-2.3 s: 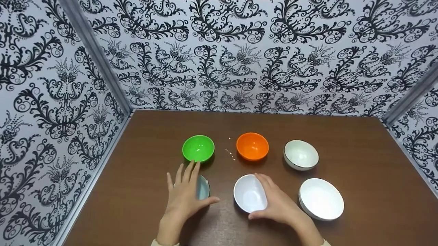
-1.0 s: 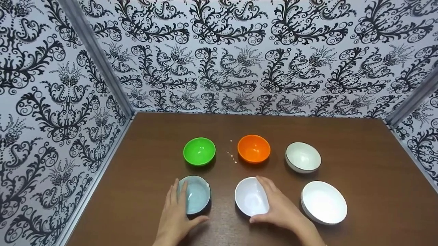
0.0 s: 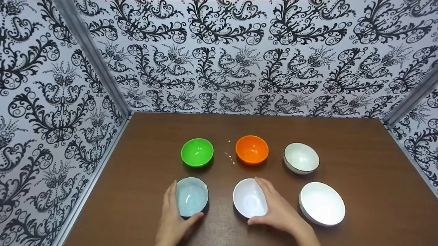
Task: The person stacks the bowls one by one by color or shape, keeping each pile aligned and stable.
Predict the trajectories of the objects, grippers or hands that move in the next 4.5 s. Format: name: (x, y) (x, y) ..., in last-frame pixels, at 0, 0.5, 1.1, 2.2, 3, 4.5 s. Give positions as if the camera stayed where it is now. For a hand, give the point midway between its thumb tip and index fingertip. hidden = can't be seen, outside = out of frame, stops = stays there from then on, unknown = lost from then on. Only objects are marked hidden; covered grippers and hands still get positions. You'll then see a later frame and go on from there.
light blue bowl: (191, 197) (192, 197) (194, 197) (229, 193) (244, 195) (253, 199)
left hand: (190, 199) (192, 200) (195, 201) (228, 197) (244, 200) (253, 205)
right hand: (252, 200) (253, 201) (253, 202) (253, 201) (256, 200) (261, 204)

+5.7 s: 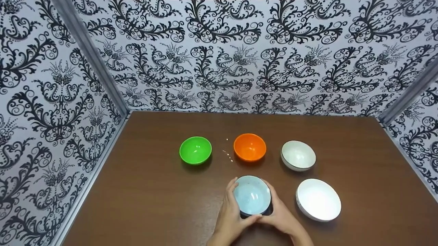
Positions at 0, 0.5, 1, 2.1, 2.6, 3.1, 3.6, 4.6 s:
left hand: (251, 199) (251, 200) (252, 201) (251, 198) (239, 193) (218, 192) (198, 194) (179, 176)

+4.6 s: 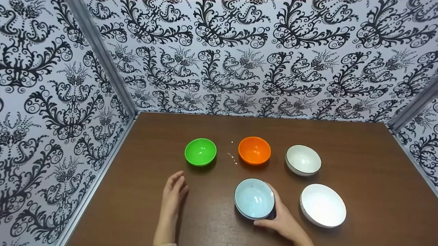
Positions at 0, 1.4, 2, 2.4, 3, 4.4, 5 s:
green bowl: (201, 152) (201, 152) (200, 152) (201, 153) (202, 153) (218, 151) (236, 161)
left hand: (183, 176) (188, 160) (189, 160) (189, 160) (190, 160) (204, 155) (220, 160)

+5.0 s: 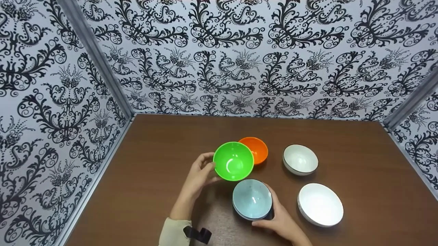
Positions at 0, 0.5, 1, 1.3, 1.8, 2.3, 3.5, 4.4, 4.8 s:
green bowl: (233, 161) (245, 175) (249, 184) (251, 189) (252, 191) (253, 196) stops
left hand: (217, 161) (230, 169) (235, 175) (237, 177) stops

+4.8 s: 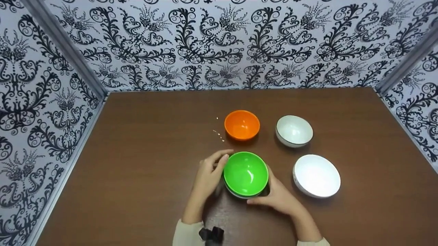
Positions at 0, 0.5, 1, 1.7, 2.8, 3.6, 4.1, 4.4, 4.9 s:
orange bowl: (242, 125) (242, 125) (242, 125) (242, 125) (242, 125) (242, 124) (241, 125) (238, 125) (234, 122)
left hand: (232, 154) (232, 155) (228, 154) (216, 137) (226, 131) (230, 127) (228, 129) (225, 128) (219, 126)

